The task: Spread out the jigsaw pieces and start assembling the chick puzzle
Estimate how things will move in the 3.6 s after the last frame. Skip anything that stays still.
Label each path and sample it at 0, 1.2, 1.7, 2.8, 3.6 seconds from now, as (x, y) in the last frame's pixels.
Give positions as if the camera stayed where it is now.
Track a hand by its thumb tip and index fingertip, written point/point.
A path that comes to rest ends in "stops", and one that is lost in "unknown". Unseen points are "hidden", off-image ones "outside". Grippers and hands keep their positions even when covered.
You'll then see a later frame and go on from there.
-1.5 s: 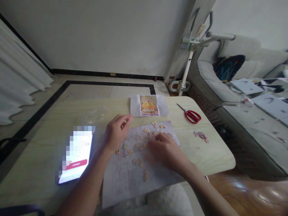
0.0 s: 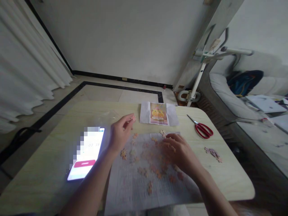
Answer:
left hand: (135, 120)/(135, 115) (147, 133)/(148, 131) (144, 133)/(146, 130) (145, 136)/(144, 136) (131, 117)/(130, 116)
right hand: (166, 146)/(161, 143) (180, 126)/(177, 127) (178, 128)/(175, 128) (169, 133)/(167, 134) (154, 145)/(150, 145)

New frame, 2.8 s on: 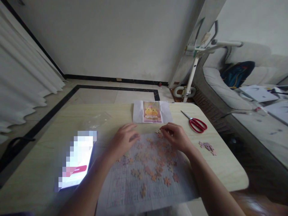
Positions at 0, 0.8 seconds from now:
left hand: (138, 137)/(138, 136) (120, 118)/(120, 117)
right hand: (162, 131)/(160, 132) (147, 145)/(144, 145)

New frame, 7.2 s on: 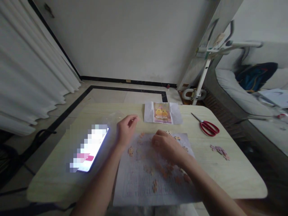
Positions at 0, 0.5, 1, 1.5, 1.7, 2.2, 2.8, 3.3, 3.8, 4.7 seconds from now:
left hand: (138, 118)/(138, 117) (139, 114)/(139, 113) (133, 115)/(135, 115) (133, 116)/(135, 115) (133, 116)/(135, 115) (134, 116)/(136, 116) (137, 118)/(138, 117) stops
right hand: (156, 143)/(155, 147) (157, 138)/(153, 139) (131, 150)/(135, 153) (135, 148)/(137, 147) (140, 145)/(139, 147) (143, 143)/(142, 142) (181, 185)/(171, 175) (179, 159)/(174, 158) (179, 149)/(176, 146) (175, 145)/(172, 145)

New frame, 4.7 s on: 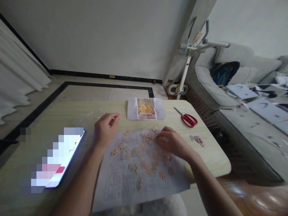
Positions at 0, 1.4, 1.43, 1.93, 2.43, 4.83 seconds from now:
right hand: (158, 140)/(156, 140) (154, 145)/(151, 144) (155, 146)/(151, 145) (155, 146)/(152, 145) (155, 143)/(150, 144) unknown

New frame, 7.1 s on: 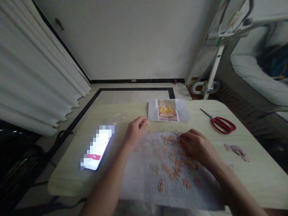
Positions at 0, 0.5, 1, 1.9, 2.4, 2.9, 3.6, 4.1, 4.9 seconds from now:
pale cream jigsaw piece: (177, 133) (177, 133) (177, 133) (175, 133) (175, 133) (177, 131) (176, 127) (174, 127) (174, 129)
left hand: (146, 122)/(147, 120) (143, 120)/(144, 117) (144, 121)/(145, 119) (150, 124)/(152, 122) (150, 124)/(152, 122) (157, 132)/(159, 133) (151, 122)/(152, 121) (152, 123)/(154, 124) (148, 120)/(149, 119)
right hand: (181, 138)/(179, 139) (183, 127)/(180, 128) (180, 137)/(180, 137) (180, 139)/(179, 139) (180, 139)/(179, 139) (178, 130)/(177, 129) (179, 128)/(179, 125) (178, 130)/(175, 125) (177, 130)/(174, 129)

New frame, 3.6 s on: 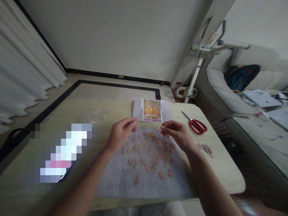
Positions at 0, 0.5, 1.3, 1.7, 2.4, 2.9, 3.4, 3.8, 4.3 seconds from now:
pale cream jigsaw piece: (160, 128) (159, 128) (158, 129) (155, 129) (148, 128) (147, 127) (146, 128) (147, 127) (149, 128)
pink jigsaw piece: (136, 122) (138, 123) (133, 122) (135, 123) (137, 126) (143, 128) (144, 129) (143, 129) (141, 127)
left hand: (135, 123)/(137, 121) (137, 123)/(139, 124) (133, 120)/(134, 119) (129, 118)/(130, 119) (137, 121)/(138, 122) (142, 126)/(143, 125) (144, 129)/(146, 129) (144, 128)/(145, 128) (141, 126)/(141, 126)
right hand: (162, 129)/(163, 126) (162, 131)/(159, 126) (161, 131)/(159, 130) (148, 134)/(146, 132) (149, 130)/(147, 123) (148, 129)/(147, 125) (148, 131)/(147, 130) (149, 129)/(150, 128) (151, 127)/(151, 124)

